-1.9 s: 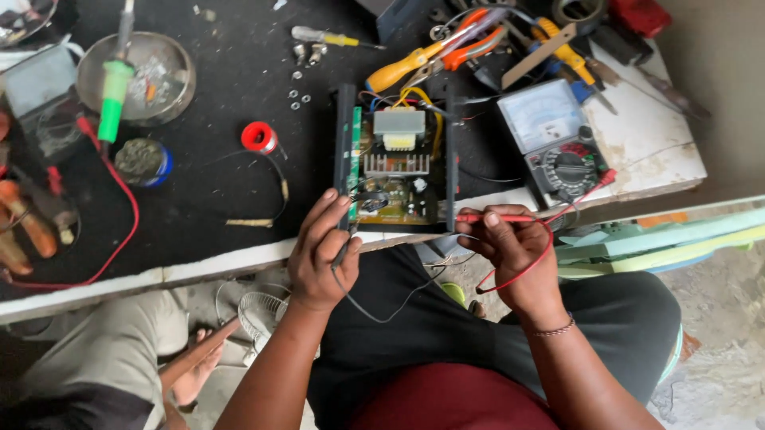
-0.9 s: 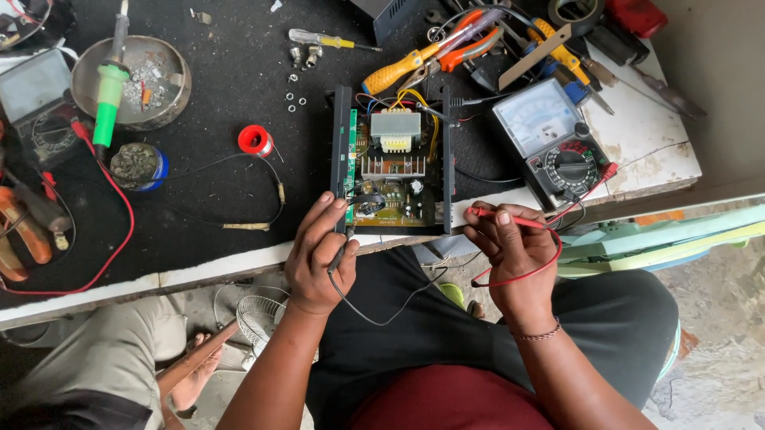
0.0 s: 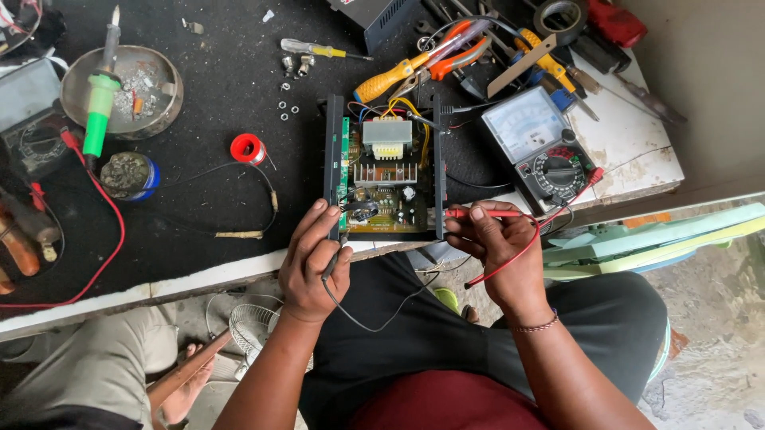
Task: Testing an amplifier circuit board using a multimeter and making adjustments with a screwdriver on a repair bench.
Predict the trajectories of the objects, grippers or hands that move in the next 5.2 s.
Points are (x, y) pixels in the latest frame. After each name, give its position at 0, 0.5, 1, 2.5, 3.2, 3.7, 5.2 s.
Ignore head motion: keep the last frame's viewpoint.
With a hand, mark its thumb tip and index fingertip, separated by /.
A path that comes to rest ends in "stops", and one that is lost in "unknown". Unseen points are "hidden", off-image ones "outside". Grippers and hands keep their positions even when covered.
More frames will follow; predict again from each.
red multimeter test probe: (482, 214) (484, 214) (490, 219) (465, 237) (450, 224) (449, 208) (426, 222)
right hand: (475, 206)/(472, 205) (476, 208)/(474, 208) (486, 214)/(486, 213) (449, 253)/(452, 233) (428, 240)/(439, 216) (431, 233)/(423, 228) (433, 233)/(407, 233)

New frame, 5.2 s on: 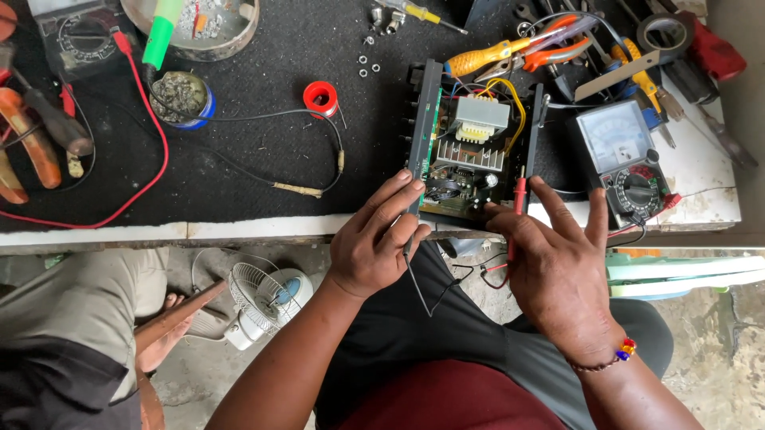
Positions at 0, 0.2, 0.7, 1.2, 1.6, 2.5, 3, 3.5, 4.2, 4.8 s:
red multimeter test probe: (516, 215) (573, 210) (557, 251) (550, 179) (540, 180) (541, 183) (544, 194) (537, 199) stops
right hand: (520, 228)/(493, 223) (538, 232)/(536, 226) (551, 277)/(539, 239) (538, 180)/(542, 168) (517, 185)/(525, 173) (517, 189)/(517, 179) (531, 196)/(530, 189) (526, 202)/(525, 193) (520, 209)/(514, 198) (522, 213)/(515, 200)

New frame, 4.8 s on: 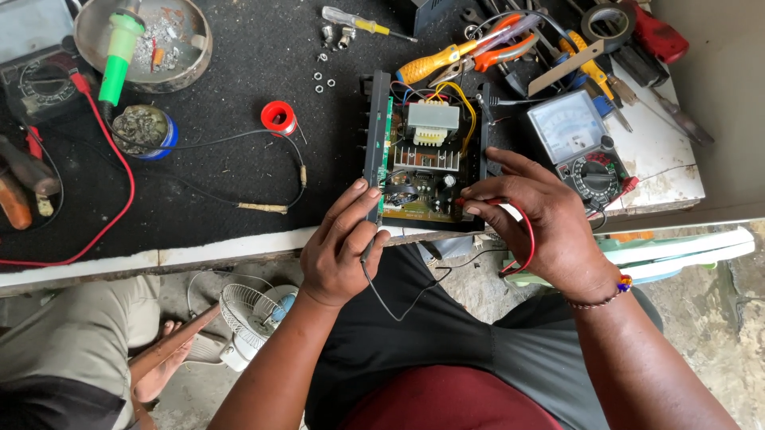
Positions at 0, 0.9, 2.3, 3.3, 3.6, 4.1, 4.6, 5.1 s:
red multimeter test probe: (483, 201) (484, 197) (499, 213) (518, 235) (505, 237) (499, 233) (498, 229) (471, 239)
black multimeter test probe: (369, 242) (371, 244) (366, 240) (365, 256) (363, 260) (369, 260) stops
left hand: (388, 233)/(376, 229) (390, 232)/(378, 226) (386, 243)/(371, 231) (373, 254)/(380, 242) (372, 246)/(375, 237) (383, 250)/(383, 239) (386, 243)/(388, 233) (382, 242)/(386, 232)
right hand: (472, 210)/(466, 199) (481, 206)/(473, 195) (498, 227)/(497, 216) (525, 250)/(518, 236) (509, 253)/(508, 241) (503, 243)/(500, 233) (501, 243)/(494, 228) (474, 251)/(469, 240)

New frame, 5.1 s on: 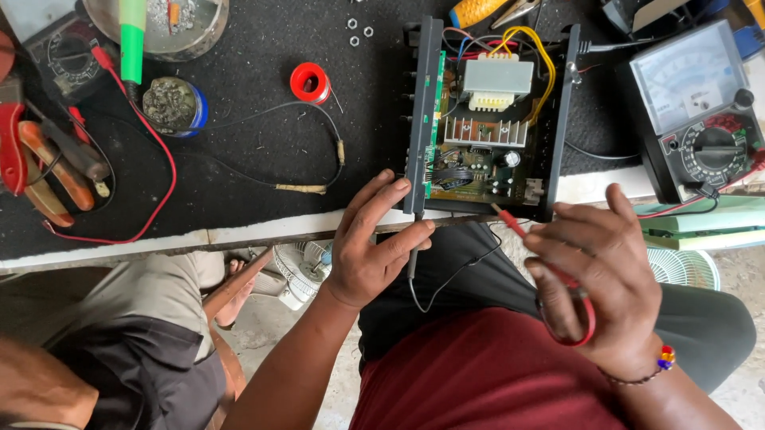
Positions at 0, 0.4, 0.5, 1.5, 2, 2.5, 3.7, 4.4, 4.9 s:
red multimeter test probe: (534, 245) (467, 231) (463, 231) (461, 227) (461, 227) (462, 226) (736, 162) (743, 179) (737, 176)
right hand: (538, 260)/(532, 246) (469, 241)/(463, 238) (465, 239)/(458, 234) (466, 234)/(452, 223) (464, 233)/(452, 223) (461, 234)/(450, 221) (720, 156)/(729, 137) (680, 167)/(686, 144) (665, 159)/(701, 167)

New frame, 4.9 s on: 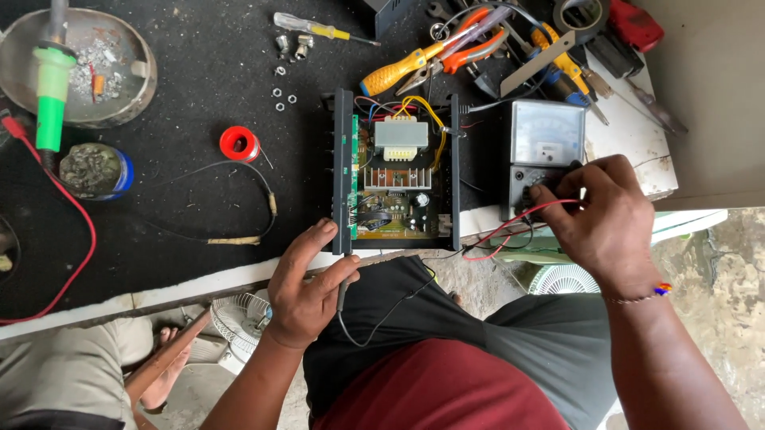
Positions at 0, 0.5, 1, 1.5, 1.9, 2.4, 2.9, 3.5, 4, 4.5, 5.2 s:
red multimeter test probe: (586, 201) (578, 203) (578, 191) (582, 200) (563, 196) (629, 226) (587, 207) (590, 201) (612, 224) (611, 221) (610, 233)
black analog multimeter with bright scale: (545, 161) (551, 157) (545, 154) (548, 160) (546, 161) (613, 198) (576, 183) (578, 172) (583, 172) (580, 173) (578, 175)
right hand: (537, 191)/(563, 196) (535, 187)/(556, 196) (515, 188)/(582, 115) (538, 204)/(544, 132) (500, 191)/(581, 103) (571, 230)/(646, 148) (533, 216)/(598, 142) (539, 207)/(599, 134) (579, 208)/(595, 194) (579, 199)/(591, 200) (584, 209)/(599, 198)

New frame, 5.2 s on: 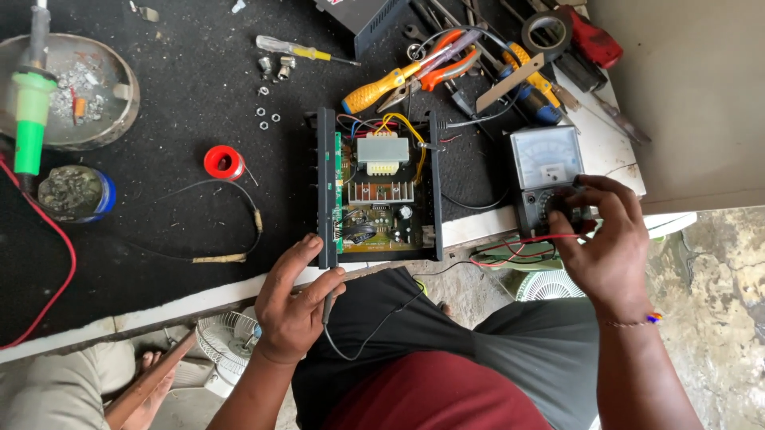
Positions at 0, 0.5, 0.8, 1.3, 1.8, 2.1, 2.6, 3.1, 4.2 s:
red multimeter test probe: (583, 236) (594, 240) (594, 237) (606, 237) (437, 296) (376, 278) (367, 274) (377, 281) (365, 275)
right hand: (559, 214)/(572, 204) (561, 227)/(565, 199) (566, 228)/(562, 197) (599, 219)/(598, 195) (442, 303)/(430, 291) (379, 302)/(363, 274) (371, 296)/(355, 270) (375, 298)/(362, 277) (365, 284)/(352, 267)

